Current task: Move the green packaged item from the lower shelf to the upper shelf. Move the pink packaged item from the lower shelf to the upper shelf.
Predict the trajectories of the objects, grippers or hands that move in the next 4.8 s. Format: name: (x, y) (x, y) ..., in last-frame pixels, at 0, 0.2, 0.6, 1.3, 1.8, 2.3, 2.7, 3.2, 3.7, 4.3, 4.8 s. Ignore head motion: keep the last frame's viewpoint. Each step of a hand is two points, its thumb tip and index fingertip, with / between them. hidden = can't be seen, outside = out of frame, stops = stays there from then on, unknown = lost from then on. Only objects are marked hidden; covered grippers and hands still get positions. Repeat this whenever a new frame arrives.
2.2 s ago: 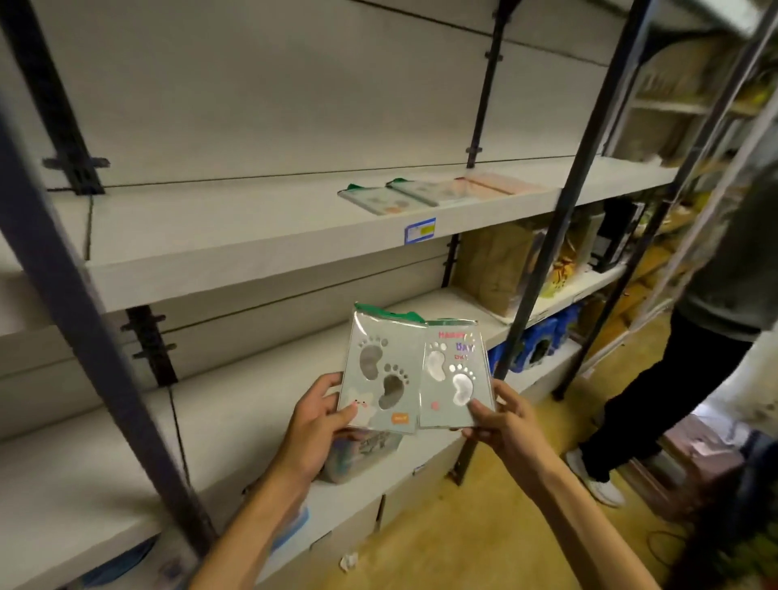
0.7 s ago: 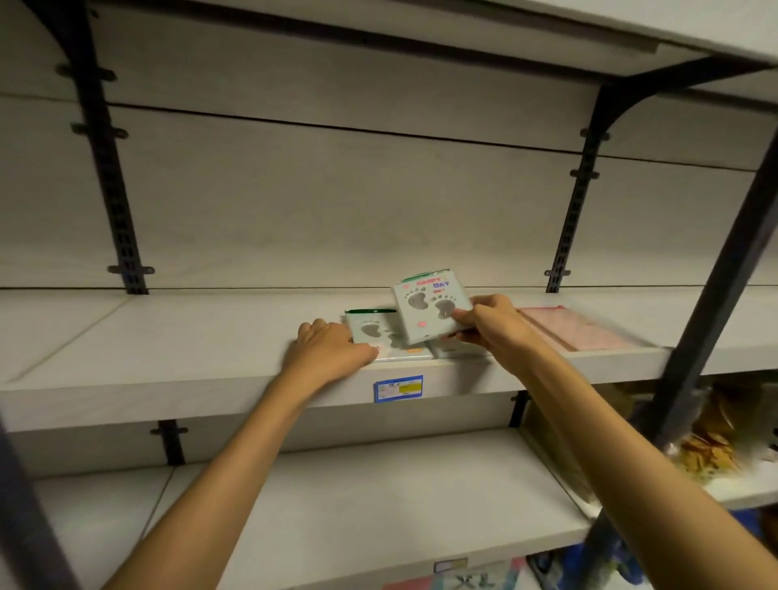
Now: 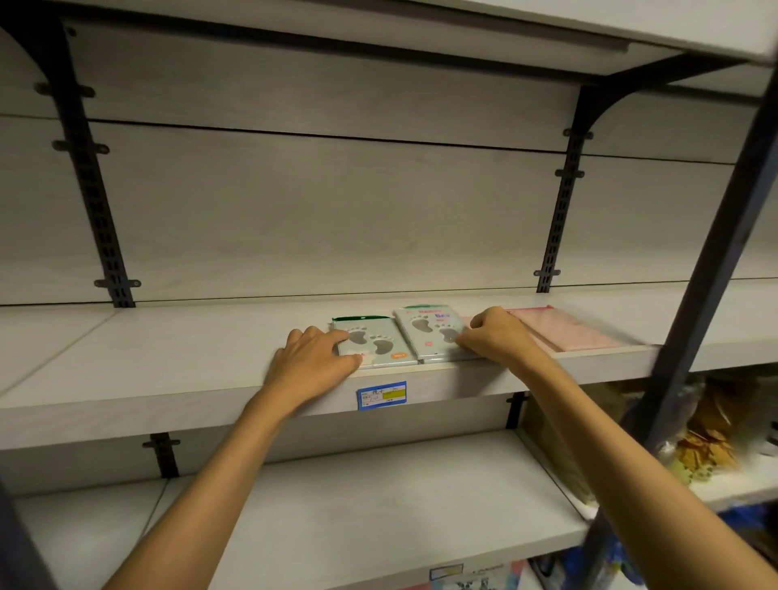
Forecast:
left hand: (356, 350)/(349, 326) (357, 350)/(353, 328) (357, 350)/(353, 328) (357, 349)/(346, 333) (230, 450)/(235, 420) outside outside outside outside outside outside
right hand: (459, 337)/(469, 344) (471, 342)/(474, 350) (470, 343)/(474, 355) (468, 335)/(470, 342) (288, 422)/(281, 401) outside outside outside outside outside outside

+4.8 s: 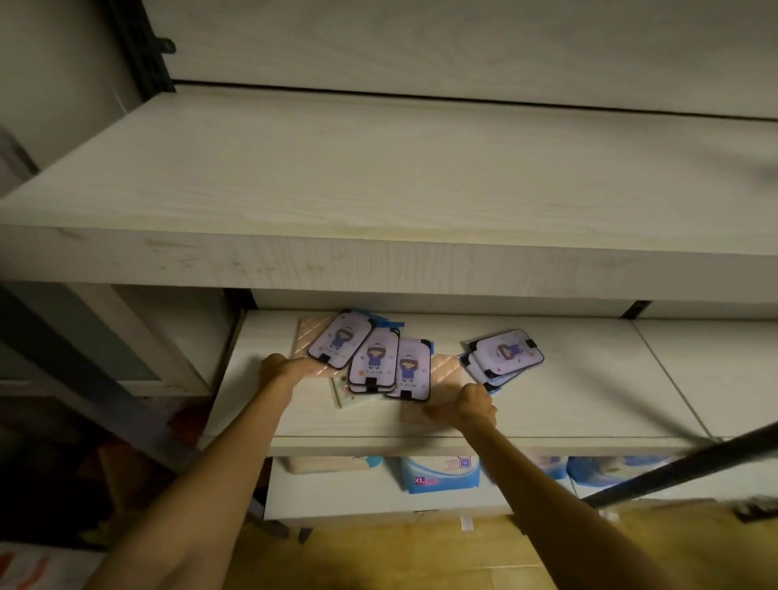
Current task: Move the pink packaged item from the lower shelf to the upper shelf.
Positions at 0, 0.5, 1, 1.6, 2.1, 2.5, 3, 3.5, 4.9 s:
pink quilted packet: (314, 342) (299, 341) (298, 349) (315, 348) (403, 364) (572, 427) outside outside outside
pink quilted packet: (441, 382) (439, 384) (439, 386) (431, 377) (511, 390) (684, 465) outside outside outside
left hand: (326, 366)/(300, 367) (288, 360)/(281, 349) (290, 370)/(291, 357) (307, 369)/(304, 353) (397, 396)/(390, 368) (566, 472)/(559, 445) outside outside outside
right hand: (419, 408)/(465, 395) (409, 407)/(466, 393) (398, 399)/(453, 397) (427, 376)/(437, 384) (529, 420)/(528, 406) (723, 511)/(707, 485) outside outside outside

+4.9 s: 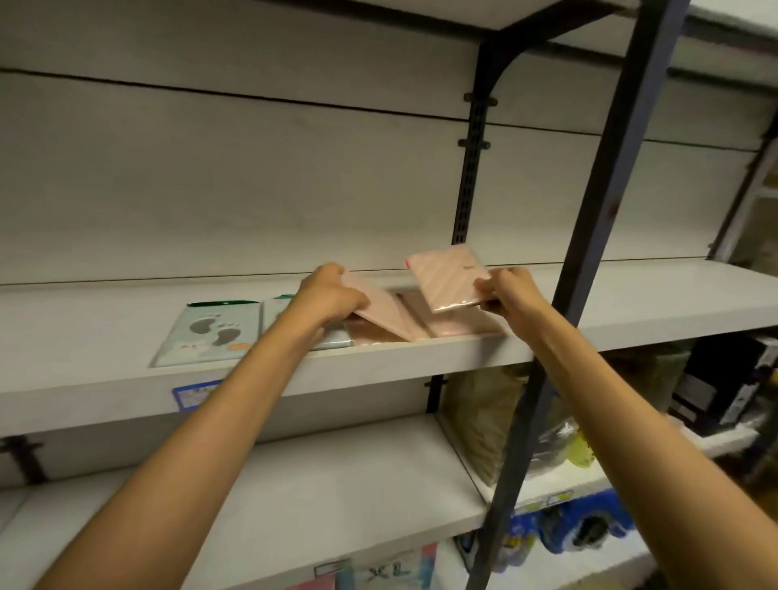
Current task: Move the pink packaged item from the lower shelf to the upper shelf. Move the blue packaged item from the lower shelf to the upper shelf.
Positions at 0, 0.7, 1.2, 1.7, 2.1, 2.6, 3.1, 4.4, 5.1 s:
pink quilted packet: (379, 307) (391, 318) (380, 317) stops
pink quilted packet: (449, 277) (445, 311) (446, 310) (462, 309) stops
left hand: (371, 301)/(347, 272) (376, 324)/(376, 311) (374, 323)/(376, 312) (306, 321)/(303, 301) (12, 442)/(39, 411) outside outside outside outside
right hand: (480, 285)/(479, 284) (481, 314)/(474, 317) (484, 317)/(479, 328) (368, 313)/(364, 296) (103, 422)/(103, 406) outside outside outside outside

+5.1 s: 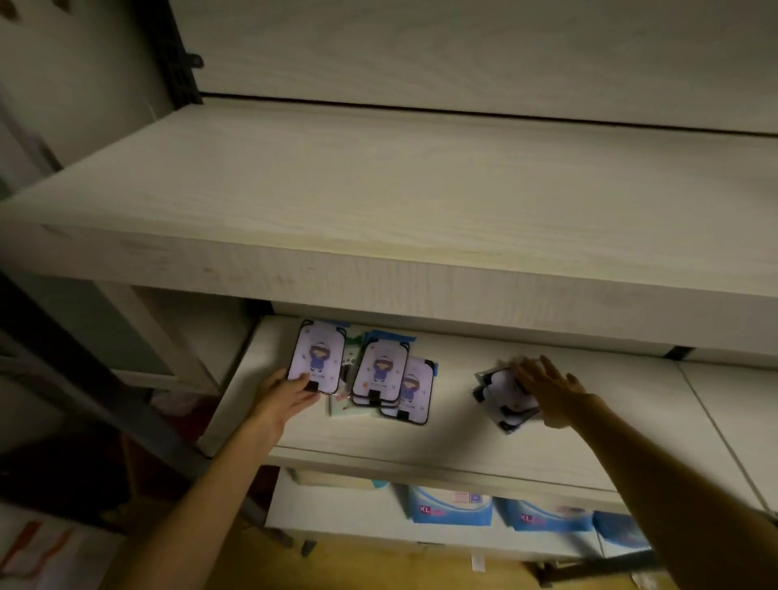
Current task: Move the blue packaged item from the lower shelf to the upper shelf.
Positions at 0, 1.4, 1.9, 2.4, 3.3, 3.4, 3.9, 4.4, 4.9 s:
blue-purple cartoon phone case pack: (317, 356) (524, 424) outside outside outside outside outside outside outside
blue-purple cartoon phone case pack: (513, 389) (625, 476) outside outside outside outside outside outside outside
left hand: (310, 379)/(310, 372) (508, 476)/(517, 455) outside outside outside outside outside outside outside
right hand: (536, 414)/(518, 359) (642, 515)/(628, 490) outside outside outside outside outside outside outside

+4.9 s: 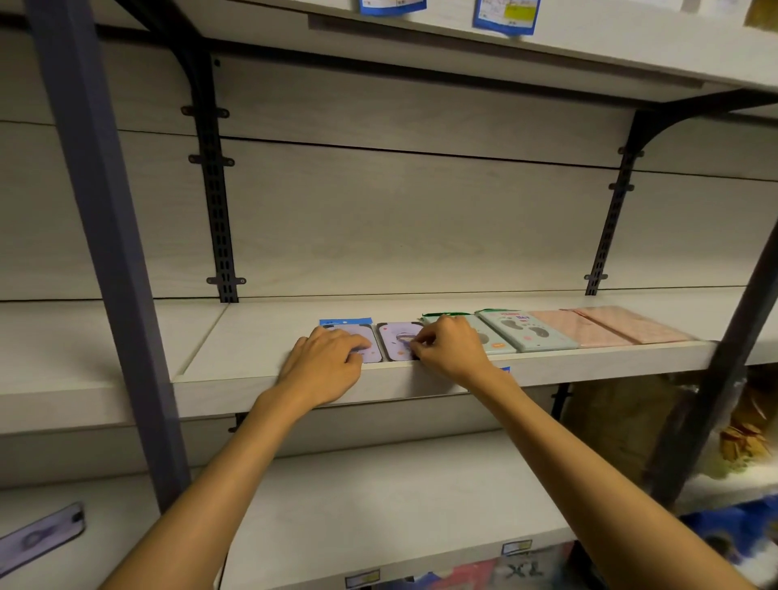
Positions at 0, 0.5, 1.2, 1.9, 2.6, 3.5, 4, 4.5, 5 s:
left hand: (354, 347)/(368, 338) (352, 350)/(368, 343) (195, 470)/(209, 447) outside outside outside outside outside outside
right hand: (413, 341)/(413, 343) (412, 341)/(415, 344) (241, 462)/(236, 456) outside outside outside outside outside outside

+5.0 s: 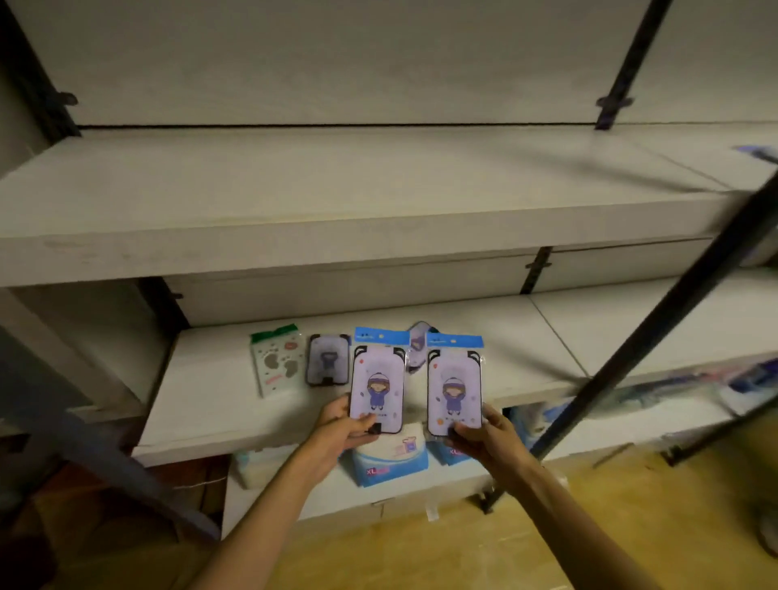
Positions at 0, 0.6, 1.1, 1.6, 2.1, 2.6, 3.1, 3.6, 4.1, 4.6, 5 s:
blue-purple cartoon phone case pack: (378, 386) (653, 396) outside outside outside outside stops
blue-purple cartoon phone case pack: (455, 389) (770, 428) outside outside outside outside outside outside outside outside hidden
left hand: (377, 421)/(374, 403) (674, 443)/(670, 417) outside outside outside outside outside outside outside (631, 361)/(607, 347) (451, 403)/(435, 396)
right hand: (455, 428)/(453, 411) (776, 485)/(767, 446) outside outside outside outside outside outside outside (663, 342)/(643, 333) (530, 383)/(517, 367)

